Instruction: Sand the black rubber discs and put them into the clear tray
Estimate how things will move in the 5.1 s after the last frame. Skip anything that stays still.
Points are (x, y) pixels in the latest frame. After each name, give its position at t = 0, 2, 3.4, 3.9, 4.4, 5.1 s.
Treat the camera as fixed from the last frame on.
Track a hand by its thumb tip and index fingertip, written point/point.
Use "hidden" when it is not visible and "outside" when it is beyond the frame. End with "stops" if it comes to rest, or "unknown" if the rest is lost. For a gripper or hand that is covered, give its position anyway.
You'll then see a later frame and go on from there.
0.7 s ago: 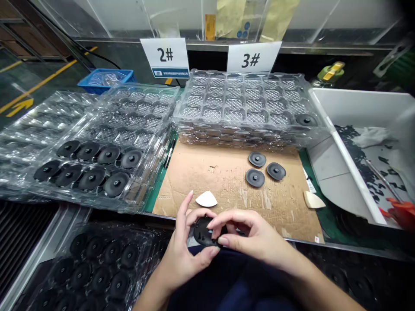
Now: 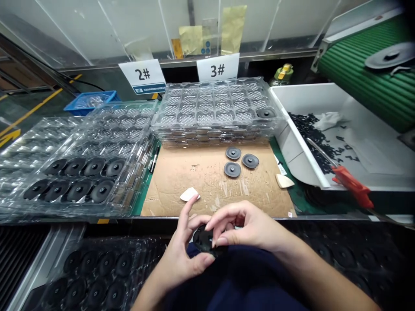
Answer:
black rubber disc: (206, 241) outside hidden hidden hidden hidden
black rubber disc: (390, 57) (390, 57) (329, 96) (190, 206) (152, 204) (178, 204)
cream wedge-shaped sanding sponge: (189, 195) (189, 195) (189, 195) (189, 195) (188, 203) (173, 212)
right hand: (218, 249)/(206, 232) outside (316, 102)/(315, 75) (181, 228)/(180, 188) (191, 204)/(188, 196) (168, 209)/(155, 206)

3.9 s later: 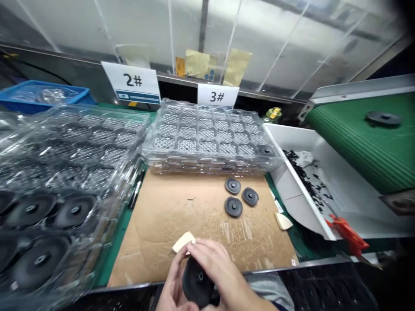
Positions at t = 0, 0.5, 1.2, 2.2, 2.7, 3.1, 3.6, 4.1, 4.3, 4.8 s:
black rubber disc: (198, 280) (140, 284) (186, 286) outside outside outside (219, 301) (215, 304) outside (205, 303)
cream wedge-shaped sanding sponge: (184, 242) (184, 257) outside outside (224, 249) (221, 235) (237, 248) (217, 262) (225, 257) outside
left hand: (188, 306)/(188, 249) (123, 307)/(136, 261) (184, 304)/(188, 256) (233, 290)/(242, 293) (234, 307)/(234, 266) outside/(233, 271) outside/(214, 263) outside/(200, 264) outside/(186, 271) (206, 308)/(194, 264)
right hand: outside/(187, 253) (190, 262)/(184, 248) outside outside (232, 242)/(221, 230) (227, 239)/(218, 230) (242, 257)/(232, 239) (239, 273)/(220, 263) (233, 258)/(222, 247) outside

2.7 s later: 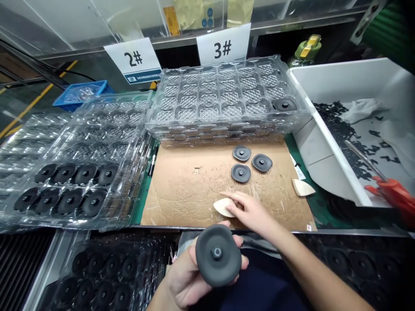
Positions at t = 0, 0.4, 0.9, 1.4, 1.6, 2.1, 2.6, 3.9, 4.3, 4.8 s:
black rubber disc: (218, 255) (206, 246) (196, 236) (191, 237) (177, 238) (184, 235) (195, 245) (184, 220) (191, 221) (198, 234)
cream wedge-shaped sanding sponge: (224, 207) (225, 197) (228, 203) (197, 207) (225, 213) (191, 258) (204, 224) (222, 205) (180, 217) (211, 248)
left hand: (205, 241)/(222, 217) (198, 245)/(214, 218) (179, 246)/(200, 212) (178, 252)/(186, 211) (156, 251)/(171, 213) (185, 238)/(182, 210) (182, 251)/(191, 217) (169, 225)/(182, 204) (183, 226)/(192, 206) (196, 237)/(197, 211)
right hand: (230, 201)/(221, 191) (229, 200)/(221, 192) (228, 210)/(217, 194) (210, 217)/(192, 208) (230, 214)/(220, 205) (191, 269)/(173, 258) (222, 245)/(201, 234) (224, 207)/(215, 200) (198, 234)/(183, 210) (220, 259)/(199, 248)

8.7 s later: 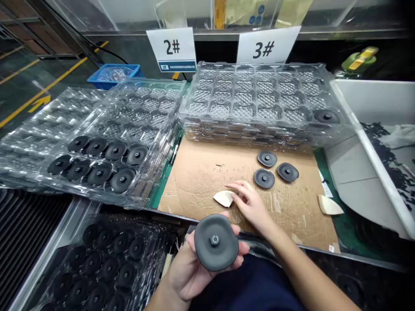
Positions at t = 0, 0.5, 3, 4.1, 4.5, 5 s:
black rubber disc: (216, 242) (217, 226) (297, 114) stops
black rubber disc: hidden hidden outside outside outside (204, 237)
left hand: (196, 234)/(222, 218) (222, 246)/(189, 205) unknown
right hand: (233, 194)/(224, 188) (242, 219)/(234, 203) outside outside/(220, 302) outside (240, 208)/(236, 193)

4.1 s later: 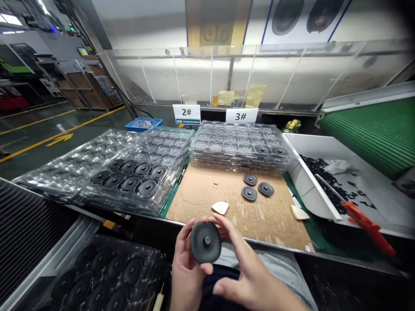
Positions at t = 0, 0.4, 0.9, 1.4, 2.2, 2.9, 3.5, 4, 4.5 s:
black rubber disc: (206, 242) (209, 241) (207, 209) (203, 198) (214, 193) (228, 210) (230, 202) (227, 204) (223, 205)
cream wedge-shaped sanding sponge: (220, 207) (220, 207) (220, 207) (217, 211) (214, 193) (227, 187) (226, 190) (226, 193) (214, 189)
left hand: (210, 261)/(192, 224) (202, 257)/(201, 221) (197, 212)/(201, 199) (195, 196)/(198, 191) (214, 191)/(213, 187) (226, 206)/(225, 198) (223, 199)/(229, 196) unknown
right hand: (210, 289)/(217, 217) (237, 270)/(229, 244) (231, 208)/(228, 198) (217, 209)/(214, 205) (218, 190)/(210, 182) (234, 188)/(223, 187) (240, 220)/(232, 217) (236, 192)/(224, 192) (230, 188)/(219, 187)

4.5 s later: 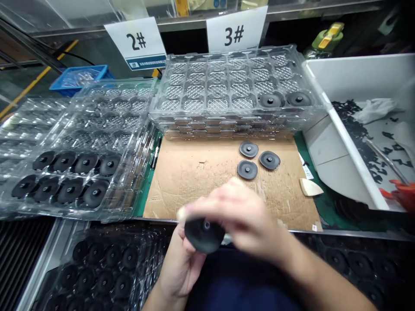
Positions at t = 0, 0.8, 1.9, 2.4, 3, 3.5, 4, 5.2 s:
black rubber disc: (205, 229) (183, 219) (195, 232) (190, 237) (198, 239) (196, 235) (188, 222) (210, 237)
cream wedge-shaped sanding sponge: (184, 213) (176, 234) (184, 252) (232, 199) (202, 216) (166, 220) (216, 195) (229, 216)
left hand: (196, 232)/(201, 206) (181, 228)/(181, 199) (197, 237)/(198, 205) (171, 244)/(197, 207) (183, 239)/(207, 213) (177, 234)/(191, 203) (169, 238)/(185, 202) (185, 247)/(208, 210)
right hand: (212, 219)/(188, 220) (183, 232)/(167, 219) (208, 262)/(182, 247) (235, 198)/(226, 188) (211, 219)/(191, 214) (200, 223)/(176, 224) (223, 205)/(213, 188) (235, 213)/(224, 207)

